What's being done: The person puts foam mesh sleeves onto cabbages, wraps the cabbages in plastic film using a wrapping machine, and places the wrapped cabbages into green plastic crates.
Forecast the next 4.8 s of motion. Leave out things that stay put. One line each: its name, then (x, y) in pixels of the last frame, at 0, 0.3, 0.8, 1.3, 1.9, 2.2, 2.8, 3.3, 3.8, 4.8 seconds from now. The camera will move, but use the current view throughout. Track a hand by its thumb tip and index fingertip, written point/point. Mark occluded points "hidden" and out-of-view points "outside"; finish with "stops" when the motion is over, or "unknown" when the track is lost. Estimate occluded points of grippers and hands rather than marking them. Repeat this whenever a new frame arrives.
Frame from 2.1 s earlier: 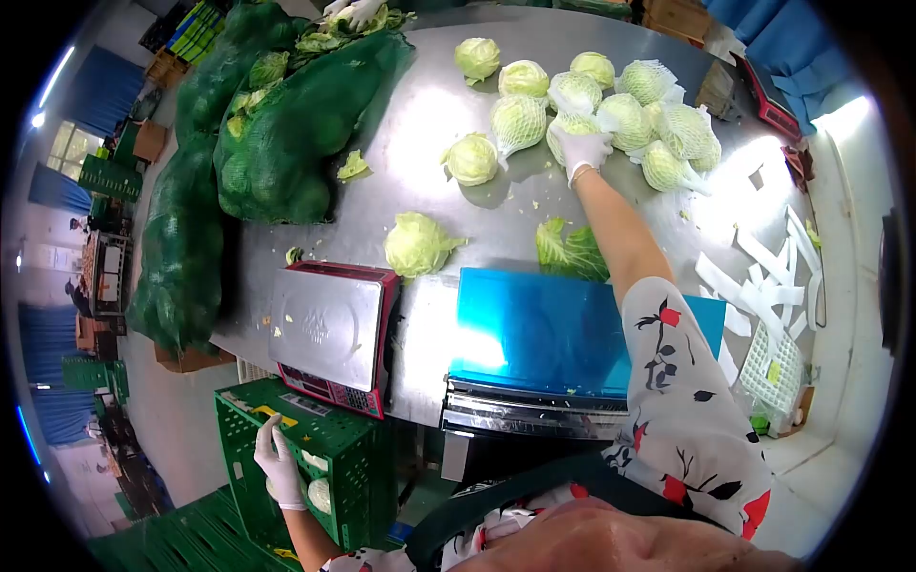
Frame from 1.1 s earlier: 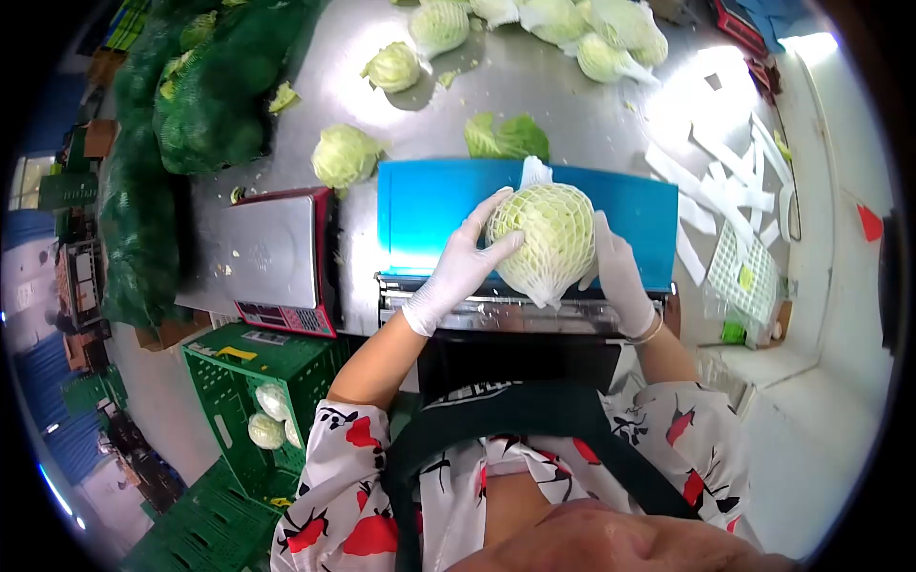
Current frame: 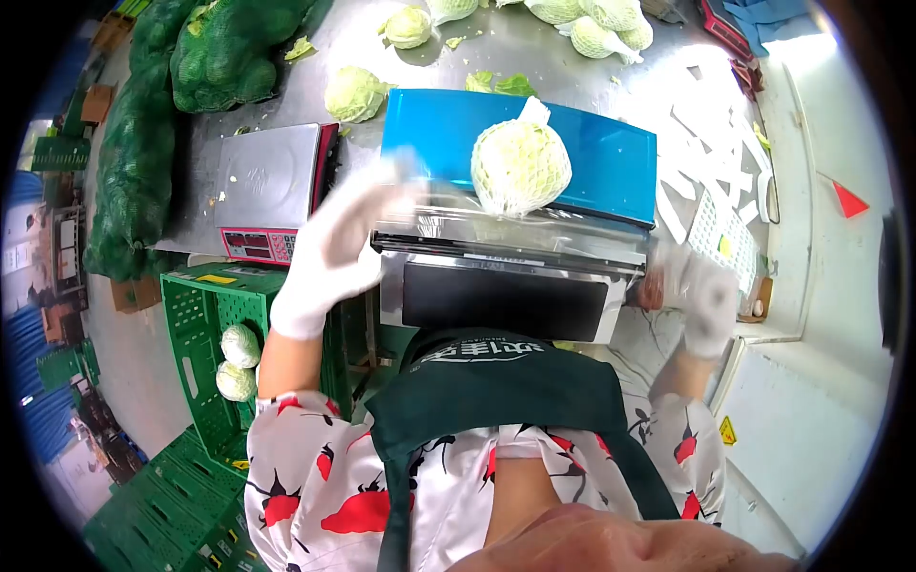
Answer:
cabbage in white foam net: (520, 166) (518, 146) (527, 309) (497, 316) (491, 340) (500, 350) (450, 340) (222, 350) (231, 345) (251, 333)
cabbage in white foam net: (451, 7) (451, 7) (451, 7) (451, 7) (451, 7) (451, 7) (451, 7) (451, 7) (451, 7) (500, 100)
clear plastic wrapping film: (522, 229) (512, 196) (489, 257) (495, 232) stops
left hand: (405, 268)/(392, 173) (498, 200)/(492, 104) (508, 305)/(512, 273) (461, 294)/(486, 307) (441, 341)/(448, 339) (463, 350)/(470, 339) (404, 300)/(449, 291) (188, 316)/(198, 310) (389, 14)/(367, 4) (481, 73)/(480, 71)
right hand: (665, 297)/(666, 274) (534, 189)/(544, 106) (571, 297)/(547, 284) (534, 307)/(508, 310) (543, 347)/(538, 352) (480, 347)/(471, 335) (460, 274)/(466, 225) (530, 112)/(533, 96) (522, 89)/(525, 94) (543, 91)/(554, 70)

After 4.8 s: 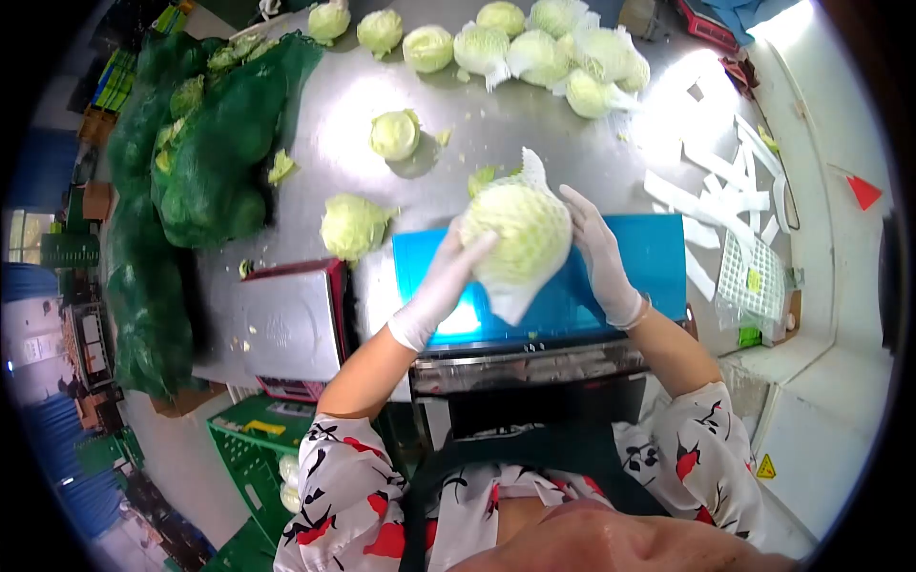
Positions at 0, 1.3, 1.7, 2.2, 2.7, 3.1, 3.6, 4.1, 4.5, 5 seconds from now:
cabbage in white foam net: (515, 232) (581, 364) (561, 308) (559, 458) (545, 434) (535, 441) (526, 496) (391, 477) (300, 499) hidden
clear plastic wrapping film: (527, 368) (572, 344) (555, 334) (540, 409) (536, 364) stops
left hand: (493, 233)/(488, 208) (522, 432)/(469, 324) (554, 351)/(537, 274) (548, 456)/(548, 438) (498, 461)/(499, 441) (494, 460)/(498, 459) (523, 450)/(527, 437) (356, 467)/(379, 449) (265, 473)/(247, 468) (368, 251)/(334, 190)
right hand: (567, 236)/(571, 191) (671, 400)/(687, 318) (579, 348)/(583, 263) (584, 452)/(571, 434) (600, 446)/(596, 438) (589, 442)/(597, 440) (522, 481)/(500, 467) (546, 382)/(545, 361) (527, 268)/(529, 249) (519, 244)/(516, 230)

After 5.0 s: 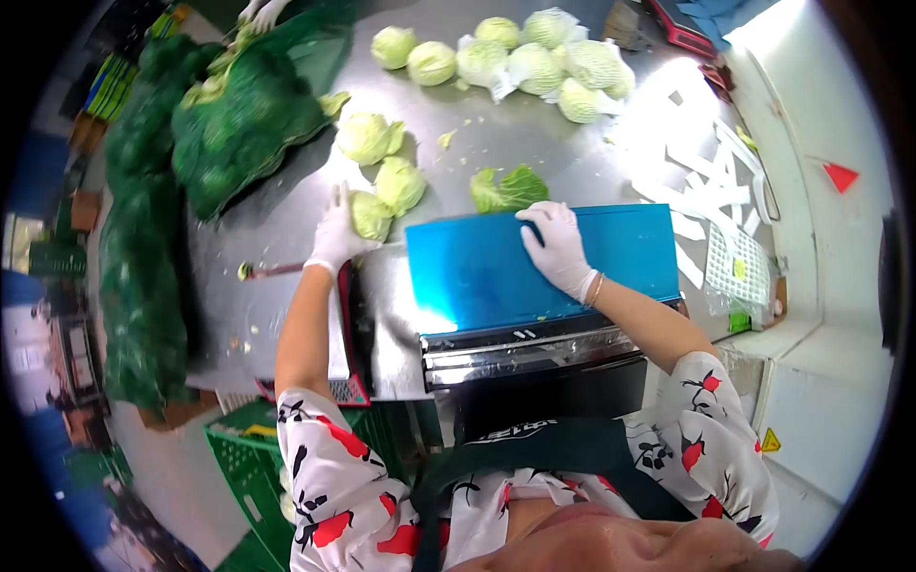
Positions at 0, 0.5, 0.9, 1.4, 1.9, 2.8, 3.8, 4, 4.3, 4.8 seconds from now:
pale green cabbage: (366, 217) (342, 213) (568, 272) (582, 290) (574, 295) (574, 295) (583, 300) (590, 293) (586, 301) (586, 301)
white foam mesh sleeve: hidden hidden hidden (736, 276) (663, 426) (580, 363) (575, 281) (588, 281) (585, 295) (585, 295)
clear plastic wrapping film: (532, 355) (532, 355) (532, 355) (532, 355) (532, 355) (532, 355) (532, 355) (532, 355) (550, 348) (575, 413)
left hand: (377, 246)/(343, 186) (352, 220)/(330, 184) (580, 312)/(575, 225) (594, 322)/(581, 249) (584, 415)/(597, 406) (514, 355)/(516, 331) (526, 252)/(548, 230) (486, 269)/(476, 232) (462, 368)/(435, 345) (500, 474)/(513, 452)
right hand: (527, 231)/(524, 217) (631, 156)/(627, 149) (636, 177)/(642, 172) (762, 191)/(754, 175) (632, 375)/(631, 354) (637, 313)/(643, 315) (594, 306)/(607, 256) (603, 298)/(613, 258) (639, 336)/(672, 316) (686, 424)/(683, 424)

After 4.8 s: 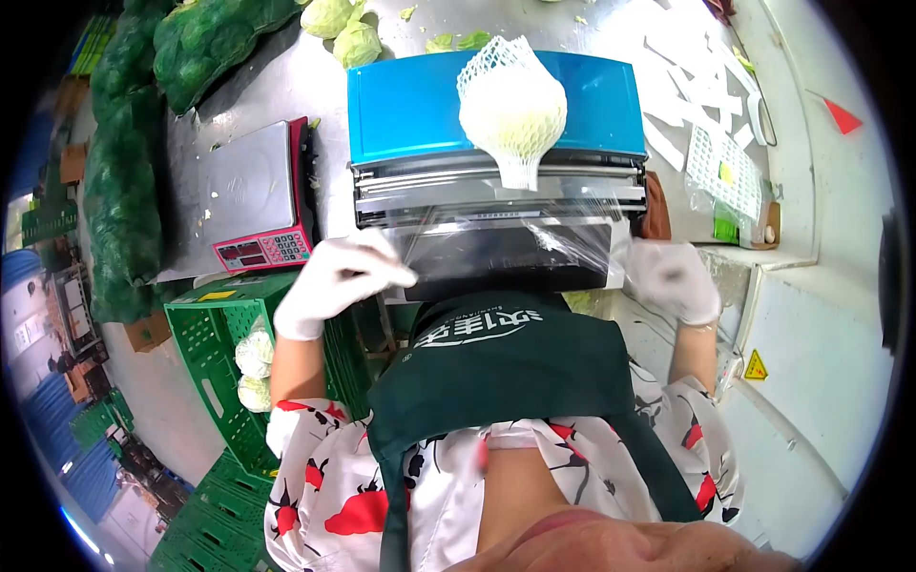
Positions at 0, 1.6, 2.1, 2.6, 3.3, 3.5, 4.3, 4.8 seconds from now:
pale green cabbage: (512, 109) (492, 275) (514, 308) (484, 320) (253, 339) hidden hidden hidden
pale green cabbage with loose leaf: (326, 14) (326, 14) (326, 14) (326, 14) (326, 14) (326, 14) (305, 17) (492, 76)
white foam mesh sleeve: (511, 103) (492, 271) (513, 305) (482, 317) (253, 339) hidden hidden hidden
clear plastic wrapping film: (508, 243) (489, 192) stops
left hand: (395, 279)/(412, 254) (421, 299)/(426, 284) (471, 325)/(470, 318) (449, 270)/(487, 270) (178, 350)/(175, 350) (213, 171)/(205, 163) (274, 13)/(303, 7) (493, 89)/(471, 40)
right hand: (645, 264)/(642, 266) (565, 283)/(558, 289) (498, 306)/(493, 301) (493, 258)/(482, 237) (519, 70)/(514, 60) (484, 39)/(493, 25) (471, 39)/(478, 43) (638, 44)/(633, 38)

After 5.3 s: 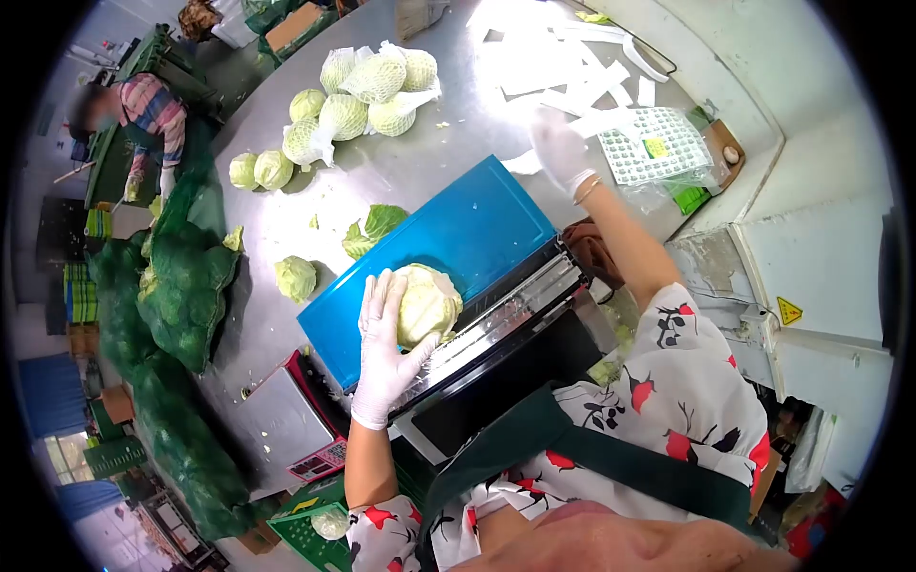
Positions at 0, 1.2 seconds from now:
pale green cabbage with loose leaf: (422, 305) (406, 357)
left hand: (437, 336)/(401, 279) (426, 434)/(439, 412)
right hand: (538, 139)/(539, 112) (509, 378)/(471, 377)

